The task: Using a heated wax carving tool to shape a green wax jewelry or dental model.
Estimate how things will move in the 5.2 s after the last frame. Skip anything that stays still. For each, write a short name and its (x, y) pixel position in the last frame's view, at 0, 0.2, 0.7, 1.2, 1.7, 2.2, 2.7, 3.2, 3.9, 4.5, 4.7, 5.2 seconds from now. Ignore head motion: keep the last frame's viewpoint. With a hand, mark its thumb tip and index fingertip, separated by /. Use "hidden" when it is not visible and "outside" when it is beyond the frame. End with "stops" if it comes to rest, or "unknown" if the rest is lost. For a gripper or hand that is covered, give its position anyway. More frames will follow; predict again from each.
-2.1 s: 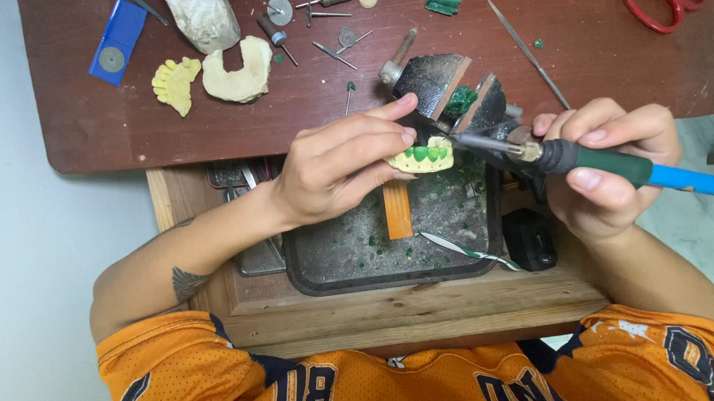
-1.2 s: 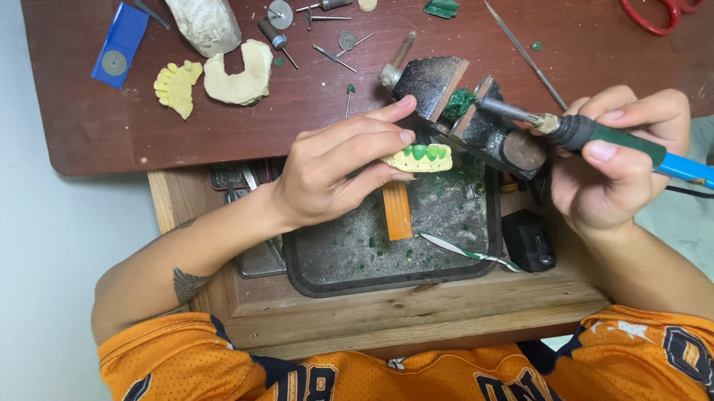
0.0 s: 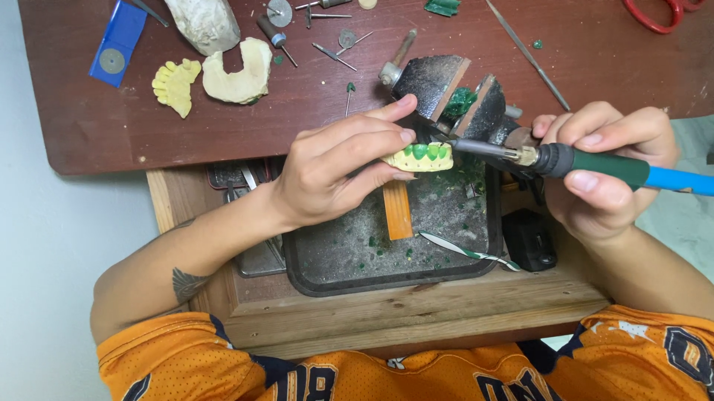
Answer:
right hand: (572, 176)/(602, 145) (567, 175)/(595, 146) (561, 176)/(589, 147) (565, 177)/(592, 148) (559, 179)/(591, 149) stops

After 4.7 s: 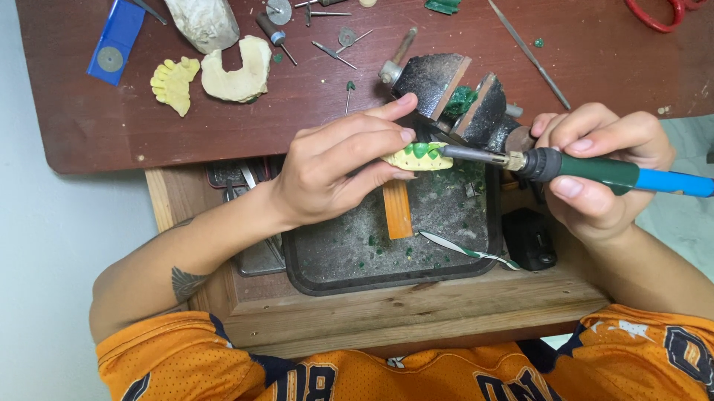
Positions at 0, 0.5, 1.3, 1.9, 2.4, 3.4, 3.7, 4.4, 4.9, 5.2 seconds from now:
yellow dental model with green wax teeth: (421, 156) (421, 156) (398, 157) (390, 175) (407, 164) stops
blue and green soldering iron: (570, 168) (572, 168) (607, 144) (608, 142) (605, 141) (607, 137) (605, 136) (608, 140) (574, 179) (567, 180)
left hand: (406, 172)/(408, 146) (407, 171)/(409, 145) (389, 171)/(379, 134) (402, 199)/(388, 144) (412, 195)/(409, 126) stops
right hand: (556, 183)/(589, 152) (561, 182)/(590, 153) (607, 154)/(627, 122) (610, 144)/(630, 122) (610, 140)/(630, 120) (614, 131)/(635, 113) (618, 130)/(635, 116) (620, 138)/(639, 121) (565, 193)/(593, 164) (550, 195)/(583, 165)

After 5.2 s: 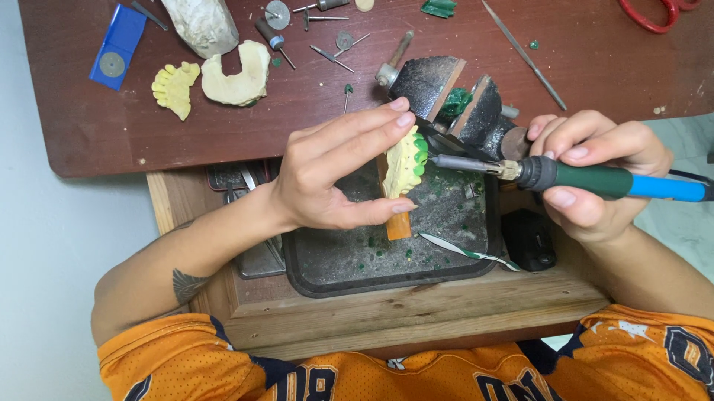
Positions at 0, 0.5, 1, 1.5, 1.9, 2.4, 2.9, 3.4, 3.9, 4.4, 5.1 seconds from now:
blue and green soldering iron: (564, 176) (564, 176) (564, 175) (563, 175) (566, 174) (599, 138) (597, 136) (598, 135) (601, 137) (570, 176) (566, 176)
right hand: (548, 191)/(580, 161) (546, 193)/(578, 161) (547, 191)/(580, 162) (544, 192)/(579, 163) (547, 191)/(583, 160) (605, 141)/(627, 121) (601, 138)/(624, 120) (610, 136)/(626, 120) (609, 138)/(629, 119) (554, 189)/(588, 160) (549, 191)/(583, 162)

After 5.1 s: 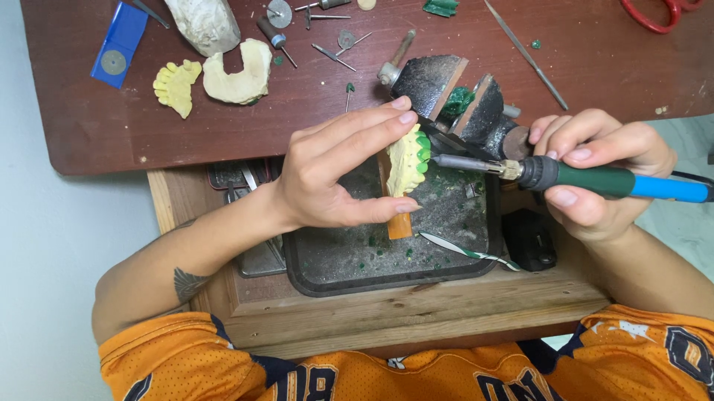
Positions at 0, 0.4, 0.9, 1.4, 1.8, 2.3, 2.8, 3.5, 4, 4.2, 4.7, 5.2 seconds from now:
blue and green soldering iron: (567, 176) (568, 176) (568, 176) (567, 177) (570, 176) (599, 160) (601, 138) (601, 134) (578, 173) (572, 175) stops
right hand: (550, 191)/(584, 162) (550, 192)/(586, 162) (551, 191)/(585, 161) (549, 192)/(584, 163) (554, 191)/(590, 161) (590, 172)/(624, 140) (607, 142)/(626, 120) (610, 138)/(629, 116) (571, 187)/(599, 156) (564, 190)/(594, 160) stops

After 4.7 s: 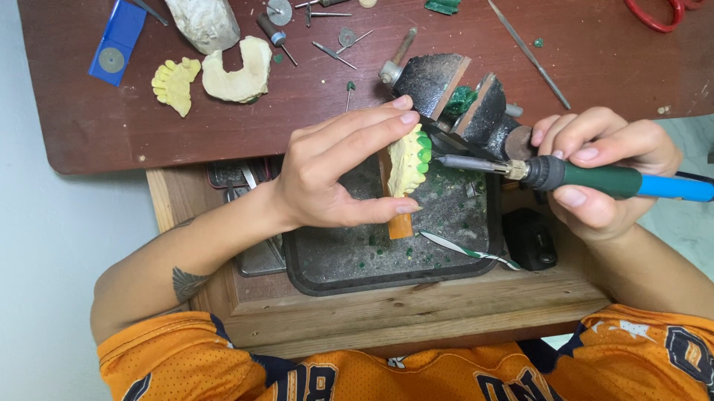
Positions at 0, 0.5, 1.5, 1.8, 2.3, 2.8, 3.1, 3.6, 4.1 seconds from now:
yellow dental model with green wax teeth: (408, 159) (409, 159) (408, 160) (409, 160) (412, 176) stops
blue and green soldering iron: (571, 175) (571, 175) (572, 175) (574, 175) (601, 155) (600, 138) (599, 137) (598, 134) (597, 156)
left hand: (415, 197)/(412, 121) (416, 198)/(412, 122) (414, 197)/(411, 122) (415, 198)/(412, 122) (414, 217)/(413, 143) (418, 223)/(420, 145) (420, 220)/(421, 142) stops
right hand: (560, 188)/(592, 161) (559, 190)/(591, 163) (556, 191)/(594, 160) (557, 188)/(596, 160) (594, 177)/(625, 136) (600, 151)/(627, 121) (604, 143)/(630, 119) (604, 136)/(626, 113) (595, 168)/(622, 135)

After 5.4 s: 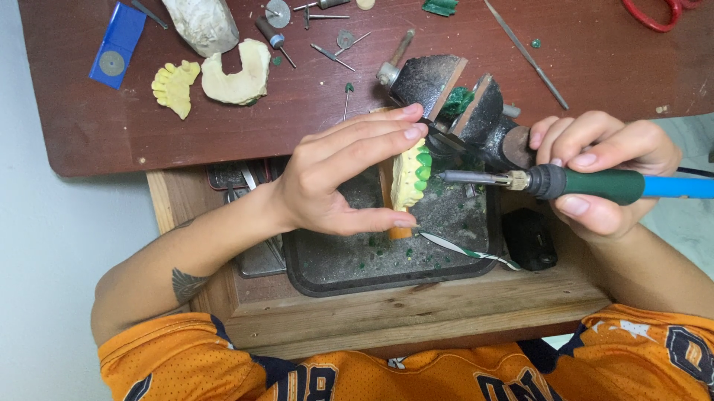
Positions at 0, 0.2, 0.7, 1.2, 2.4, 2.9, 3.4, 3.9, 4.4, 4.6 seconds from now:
blue and green soldering iron: (573, 184) (575, 182) (579, 180) (601, 132) (600, 136) (579, 182) stops
right hand: (562, 200)/(590, 167) (565, 200)/(593, 165) (573, 196)/(598, 162) (611, 136)/(630, 113) (609, 140)/(630, 117) (572, 197)/(601, 163) (569, 198)/(595, 166) stops

